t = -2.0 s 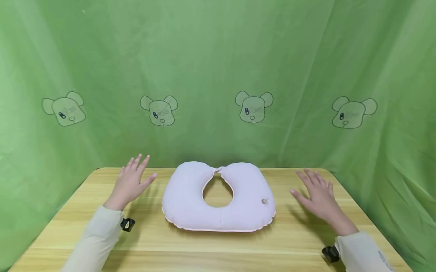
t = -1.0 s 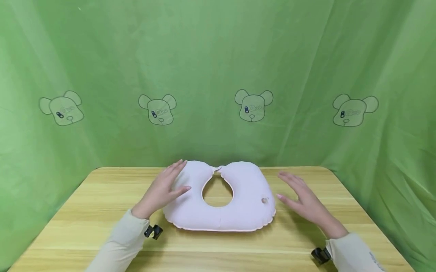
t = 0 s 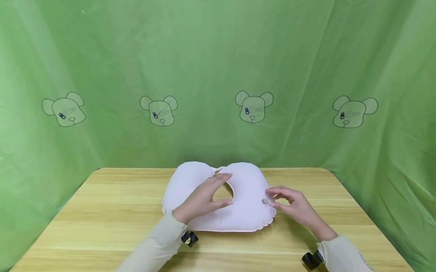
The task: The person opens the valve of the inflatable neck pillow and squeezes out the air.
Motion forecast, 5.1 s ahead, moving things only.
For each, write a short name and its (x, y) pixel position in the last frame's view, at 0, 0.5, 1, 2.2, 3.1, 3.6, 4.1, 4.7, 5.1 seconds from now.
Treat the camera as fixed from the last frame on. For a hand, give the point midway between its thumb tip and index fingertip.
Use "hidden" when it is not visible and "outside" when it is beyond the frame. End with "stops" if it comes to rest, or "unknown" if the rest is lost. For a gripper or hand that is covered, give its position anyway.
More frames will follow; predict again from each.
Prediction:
pink inflatable neck pillow: (223, 215) (223, 215) (223, 215) (236, 214) (239, 214) (239, 214) stops
left hand: (241, 187) (257, 191) (267, 196) unknown
right hand: (279, 197) (276, 199) (276, 200) (274, 199) (275, 198) (275, 198) (272, 201) stops

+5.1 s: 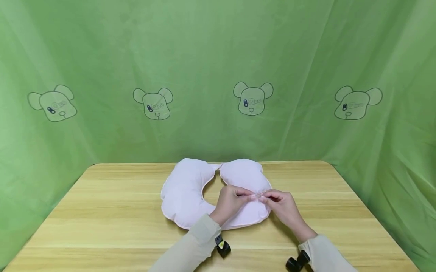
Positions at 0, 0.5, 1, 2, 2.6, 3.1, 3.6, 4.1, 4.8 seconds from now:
pink inflatable neck pillow: (238, 216) (237, 216) (237, 217) (237, 218) (238, 218) (238, 219) (237, 218) (236, 216) (230, 214)
left hand: (264, 195) (263, 197) (262, 198) (262, 201) (262, 202) (262, 203) (261, 203) (261, 200) (255, 192)
right hand: (271, 198) (269, 199) (268, 201) (267, 203) (267, 203) (266, 205) (266, 205) (267, 201) (264, 197)

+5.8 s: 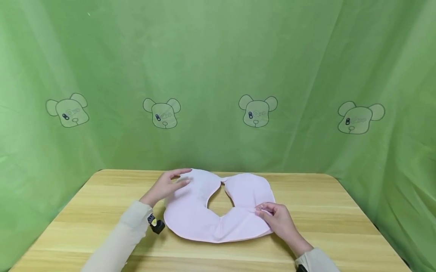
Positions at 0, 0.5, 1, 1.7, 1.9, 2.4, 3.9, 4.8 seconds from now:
left hand: (201, 175) (204, 169) (211, 176) (211, 180) (211, 181) (213, 185) (215, 189) (215, 190)

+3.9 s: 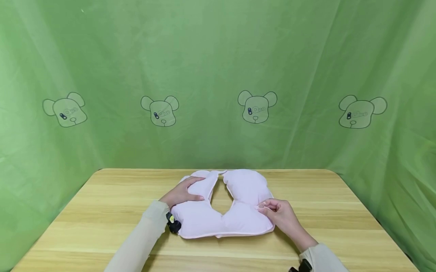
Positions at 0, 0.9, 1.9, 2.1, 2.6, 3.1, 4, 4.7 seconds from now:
left hand: (215, 187) (215, 187) (215, 188) (215, 188) (215, 187) (215, 186) (214, 186) (209, 194)

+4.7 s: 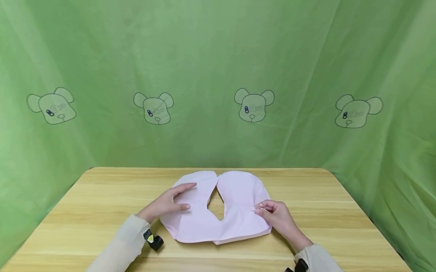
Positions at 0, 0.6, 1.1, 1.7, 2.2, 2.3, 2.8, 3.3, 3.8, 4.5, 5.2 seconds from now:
left hand: (205, 194) (207, 205) (211, 210) (216, 211) (218, 213) (218, 214) (220, 220) (222, 222) (224, 223) stops

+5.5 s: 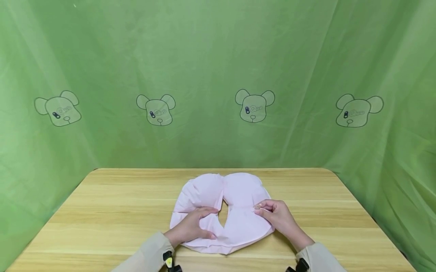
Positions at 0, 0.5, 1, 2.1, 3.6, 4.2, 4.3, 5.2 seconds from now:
pink inflatable neck pillow: (232, 217) (232, 216) (232, 215) (232, 215) (232, 205) (221, 209) stops
left hand: (228, 222) (228, 220) (227, 221) (225, 222) (245, 197) (261, 199) (261, 199) (262, 204)

